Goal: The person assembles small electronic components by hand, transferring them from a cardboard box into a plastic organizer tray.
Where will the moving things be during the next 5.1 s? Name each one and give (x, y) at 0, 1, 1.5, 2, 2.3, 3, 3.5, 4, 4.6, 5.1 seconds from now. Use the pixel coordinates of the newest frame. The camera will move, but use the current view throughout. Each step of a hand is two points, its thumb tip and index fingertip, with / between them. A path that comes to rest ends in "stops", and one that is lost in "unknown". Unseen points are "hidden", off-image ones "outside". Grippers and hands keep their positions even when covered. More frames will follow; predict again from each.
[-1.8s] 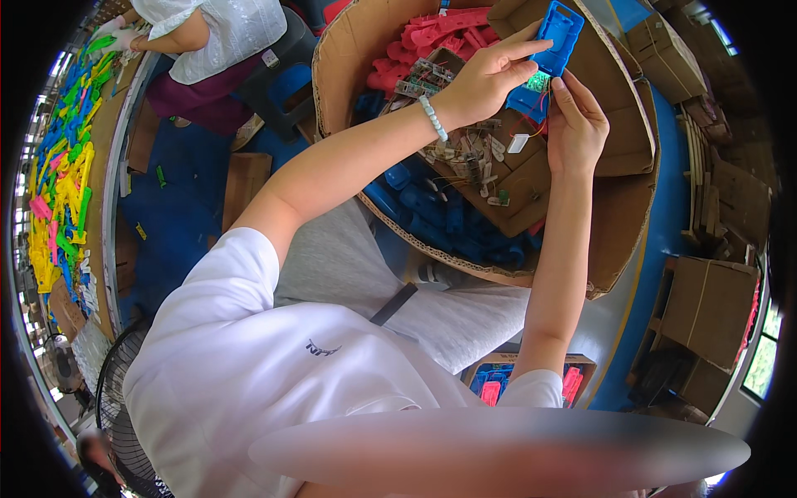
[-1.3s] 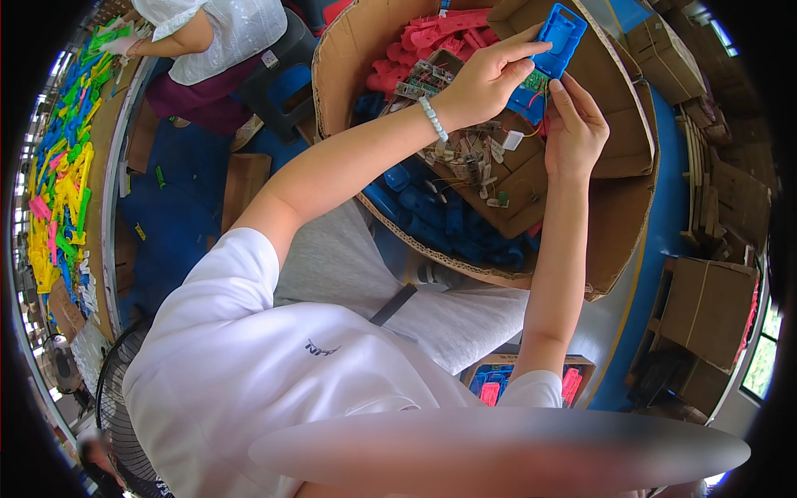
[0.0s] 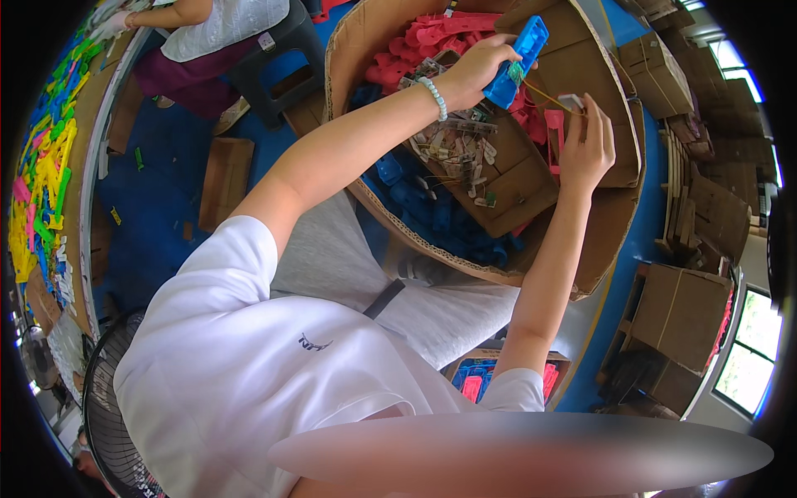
blue plastic toy shell: (517, 62) (547, 122) (573, 125) (592, 186) (594, 245) (539, 305) (514, 340) (490, 342) (491, 355) (484, 352)
green circuit board with wires: (516, 73) (533, 126) (545, 139) (567, 214) (561, 280) (514, 337) (488, 365) (471, 366) (473, 372) (474, 377)
left hand: (517, 51)/(526, 42) (558, 98)/(565, 126) (571, 118)/(567, 108) (598, 176)/(608, 176) (583, 268)/(589, 237) (540, 295)/(553, 302) (518, 336)/(531, 332) (491, 330)/(500, 330) (477, 345)/(495, 337) (490, 356)/(504, 352)
right hand: (574, 106)/(580, 94) (579, 106)/(583, 96) (591, 121)/(587, 107) (584, 244)/(601, 224) (550, 285)/(563, 279) (543, 337)/(555, 324) (512, 339)/(532, 333) (494, 345)/(519, 340) (483, 352)/(497, 345) (469, 348)/(490, 342)

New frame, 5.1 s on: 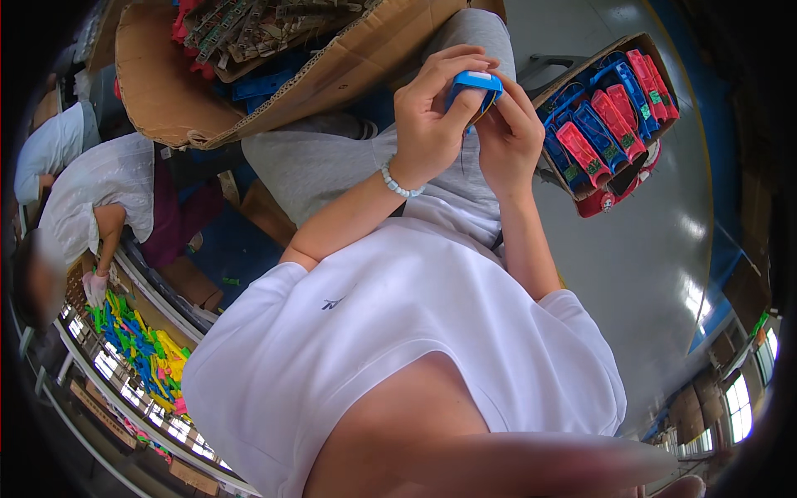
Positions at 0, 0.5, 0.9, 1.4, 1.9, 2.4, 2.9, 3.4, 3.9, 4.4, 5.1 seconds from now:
blue plastic toy shell: (473, 92) (552, 110) (615, 97) (604, 74) stops
green circuit board with wires: (505, 129) (529, 132) (609, 98) (602, 76) stops
left hand: (479, 88)/(490, 66) (528, 104)/(537, 79) (479, 101)/(487, 90) (483, 101)/(493, 93) (479, 99)/(489, 92) (471, 94)/(479, 89) (473, 97)/(482, 95) (486, 89)/(495, 87) (484, 88)/(494, 86) (484, 88)/(494, 86) (499, 86)/(509, 83)
right hand: (474, 105)/(478, 76) (554, 106)/(568, 92) (636, 88)/(645, 94) (559, 107)/(563, 106) (554, 105)/(552, 105) (559, 126)/(555, 120) (640, 99)/(644, 88) (645, 112)/(648, 106) (644, 115)/(647, 112) (645, 120)/(650, 133) (607, 66)/(624, 55)

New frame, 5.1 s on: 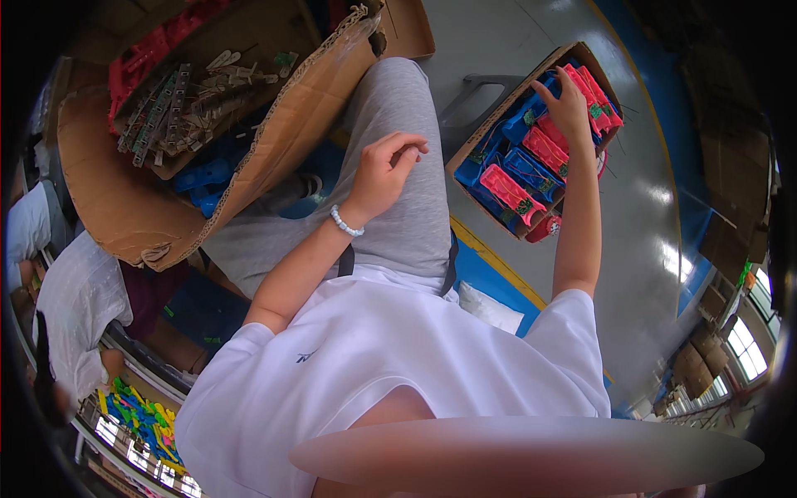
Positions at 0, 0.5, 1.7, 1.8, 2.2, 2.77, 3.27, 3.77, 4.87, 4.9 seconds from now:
left hand: (416, 150)/(427, 144) (513, 161)/(518, 138) (505, 150)/(510, 135) (505, 149)/(509, 135) (502, 149)/(508, 136) (501, 148)/(507, 136) (502, 148)/(507, 139) (503, 148)/(510, 133) (287, 256)/(283, 232) (277, 260)/(271, 237)
right hand: (537, 87)/(555, 69) (530, 92)/(534, 84) (527, 93)/(534, 89) (528, 93)/(534, 88) (529, 93)/(533, 90) (524, 94)/(533, 88) (527, 92)/(535, 88) (524, 96)/(533, 89) (310, 11)/(311, 7) (311, 11)/(310, 8)

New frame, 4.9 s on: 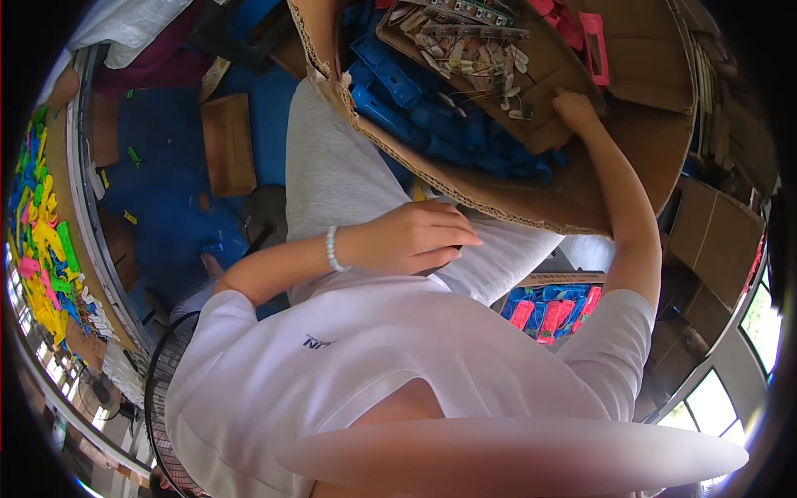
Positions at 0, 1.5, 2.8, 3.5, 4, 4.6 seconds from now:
blue plastic toy shell: hidden hidden (491, 47) (624, 156) (635, 100) (627, 150)
green circuit board with wires: hidden (594, 116) (596, 170) (627, 172) (567, 173) (585, 166)
left hand: (454, 257)/(478, 245) (583, 126)/(590, 112) (524, 45)/(517, 42) (661, 135)/(705, 57) (662, 91)/(669, 72) (595, 161)/(624, 111)
right hand: (563, 108)/(564, 105) (603, 123)/(606, 106) (609, 185)/(611, 173) (635, 191)/(633, 179) (597, 193)/(594, 185) (612, 180)/(609, 162)

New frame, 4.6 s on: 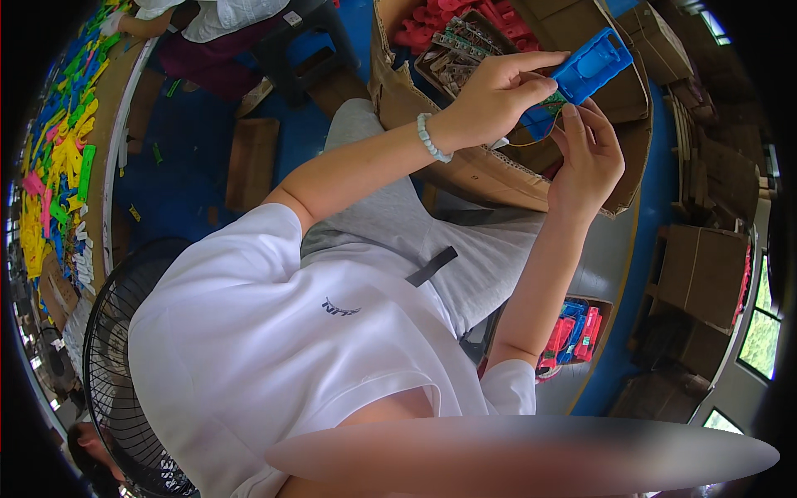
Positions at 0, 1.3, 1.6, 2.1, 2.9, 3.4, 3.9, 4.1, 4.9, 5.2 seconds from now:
blue plastic toy shell: (575, 83) (556, 106) (549, 123) (554, 127) (559, 135) (557, 112) (549, 137) (546, 231) (581, 314) (585, 310)
green circuit board with wires: (554, 101) (539, 123) (529, 145) (532, 144) (528, 158) (545, 130) (544, 150) (530, 250) hidden hidden
left hand: (555, 84)/(567, 63) (553, 84)/(568, 83) (552, 108)/(565, 107) (544, 101)/(570, 119) (540, 135)/(545, 108) (554, 94)/(562, 87) (545, 115)/(562, 130) (545, 228)/(554, 231) (496, 244)/(504, 245) (495, 243)/(502, 245)
right hand: (573, 106)/(571, 103) (619, 97)/(628, 93) (600, 89)/(601, 81) (590, 111)/(603, 88) (569, 129)/(578, 115) (582, 136)/(597, 120) (521, 232)/(546, 220) (513, 254)/(543, 252) (595, 311)/(590, 316) (588, 304)/(584, 316)

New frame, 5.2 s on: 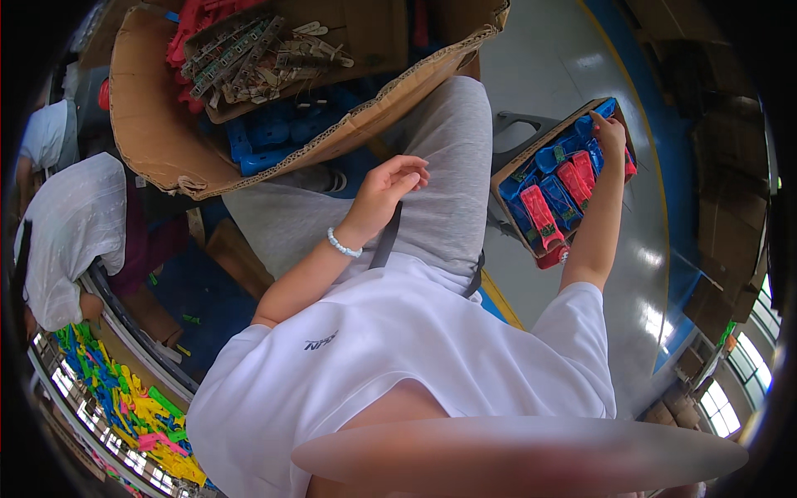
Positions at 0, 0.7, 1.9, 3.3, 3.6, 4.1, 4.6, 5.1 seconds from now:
green circuit board with wires: hidden hidden (273, 44) outside (433, 1) outside (347, 12) (305, 6)
blue plastic toy shell: hidden hidden hidden hidden hidden (329, 12) outside outside
left hand: (416, 176)/(428, 167) (387, 176)/(395, 167) (238, 112)/(229, 89) (353, 105)/(357, 103) (357, 113)/(357, 110) outside outside outside
right hand: (592, 113)/(599, 126) (546, 6)/outside (323, 20)/(310, 16) outside outside outside outside (319, 8)/(316, 0)

